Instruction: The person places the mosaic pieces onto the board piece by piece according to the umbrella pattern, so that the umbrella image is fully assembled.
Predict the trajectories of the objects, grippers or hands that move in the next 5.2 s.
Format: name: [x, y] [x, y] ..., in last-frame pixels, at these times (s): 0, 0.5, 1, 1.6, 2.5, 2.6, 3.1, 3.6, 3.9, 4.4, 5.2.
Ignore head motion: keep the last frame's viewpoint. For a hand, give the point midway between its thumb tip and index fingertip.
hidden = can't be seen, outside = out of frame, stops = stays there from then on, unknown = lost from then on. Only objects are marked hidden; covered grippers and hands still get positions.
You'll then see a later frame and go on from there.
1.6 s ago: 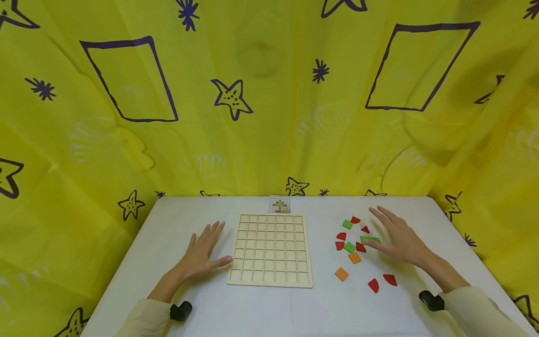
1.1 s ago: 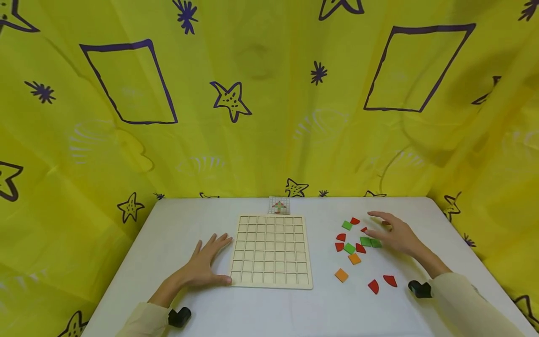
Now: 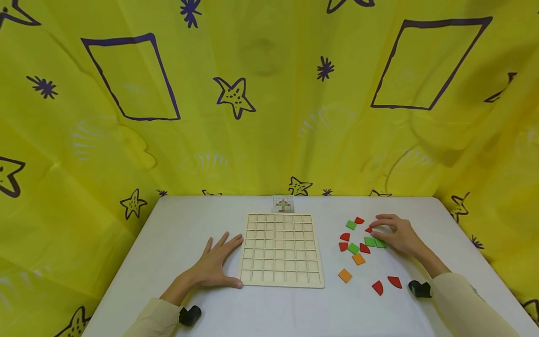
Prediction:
small red triangle tile: [369, 229] [369, 230] [370, 228] [367, 214] [322, 208] [317, 208] [294, 213] [280, 219] [279, 224] stops
right hand: [375, 231] [374, 231] [376, 230] [374, 215] [329, 209] [323, 209] [300, 214] [286, 221] [285, 225] stops

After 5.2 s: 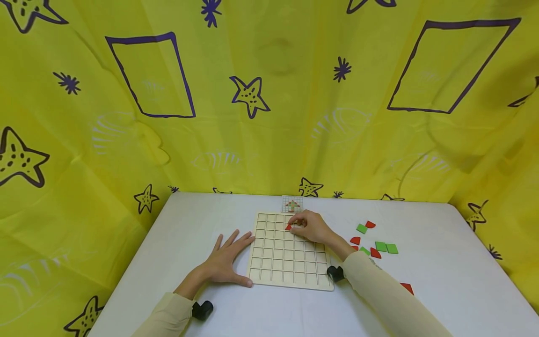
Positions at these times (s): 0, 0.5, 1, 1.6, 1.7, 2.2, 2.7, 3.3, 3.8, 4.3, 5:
red quarter-circle tile: [355, 240] [355, 240] [355, 240] [355, 240] [355, 240] [355, 240] [355, 240] [351, 236] [352, 236] [351, 226] [336, 227]
right hand: [293, 229] [293, 230] [301, 225] [337, 223] [343, 224] [361, 236] [362, 241] [356, 239] [355, 239] [356, 230] [340, 230]

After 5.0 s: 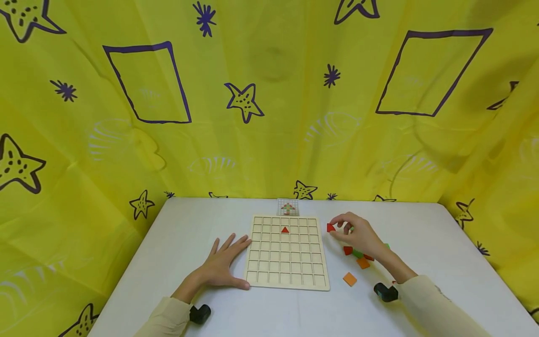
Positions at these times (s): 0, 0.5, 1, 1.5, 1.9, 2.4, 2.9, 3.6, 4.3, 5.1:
red quarter-circle tile: [330, 227] [311, 230] [298, 233] [294, 237] stops
right hand: [335, 231] [315, 233] [301, 237] [298, 239] [297, 240] [297, 240] [298, 236] [330, 234] [349, 248] [347, 254]

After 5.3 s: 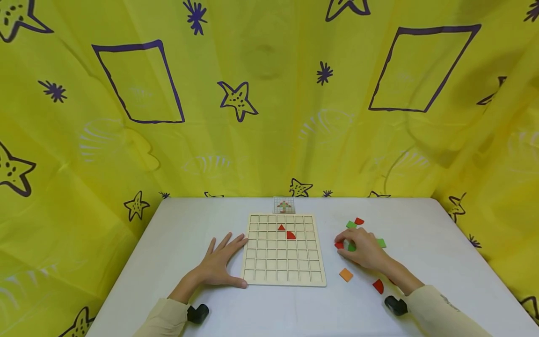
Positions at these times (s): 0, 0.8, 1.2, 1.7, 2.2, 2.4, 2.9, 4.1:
red quarter-circle tile: [339, 245] [334, 243] [333, 243] [333, 242] [328, 238] [324, 238] [310, 240] [301, 243]
right hand: [341, 249] [341, 246] [338, 246] [337, 244] [332, 241] [328, 241] [314, 244] [304, 246]

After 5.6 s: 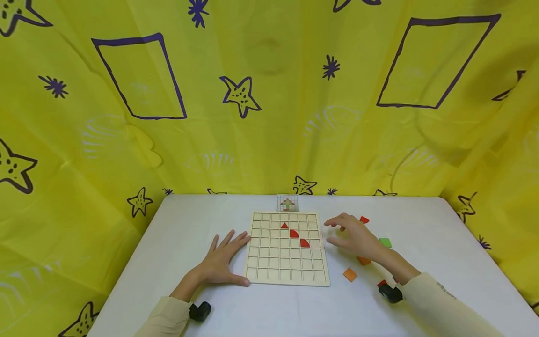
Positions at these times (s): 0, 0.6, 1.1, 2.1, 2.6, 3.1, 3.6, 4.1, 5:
green square tile: [356, 224] [356, 224] [356, 224] [356, 224] [356, 225] [350, 220] [340, 220] [321, 223] [289, 228]
right hand: [331, 234] [361, 224] [361, 225] [360, 228] [360, 227] [355, 224] [346, 223] [327, 225] [293, 231]

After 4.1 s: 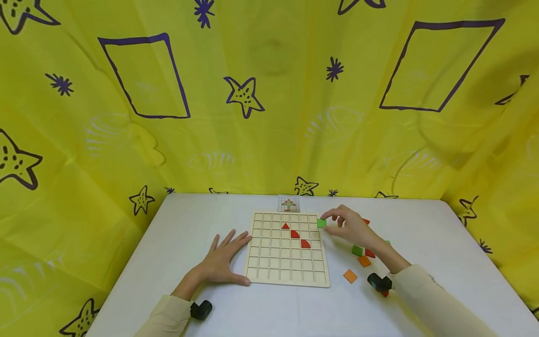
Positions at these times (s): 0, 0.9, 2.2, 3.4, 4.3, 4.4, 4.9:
green square tile: [322, 224] [290, 228] [285, 233] stops
right hand: [328, 226] [294, 231] [288, 236] [342, 231] [387, 242] [389, 245] [392, 247]

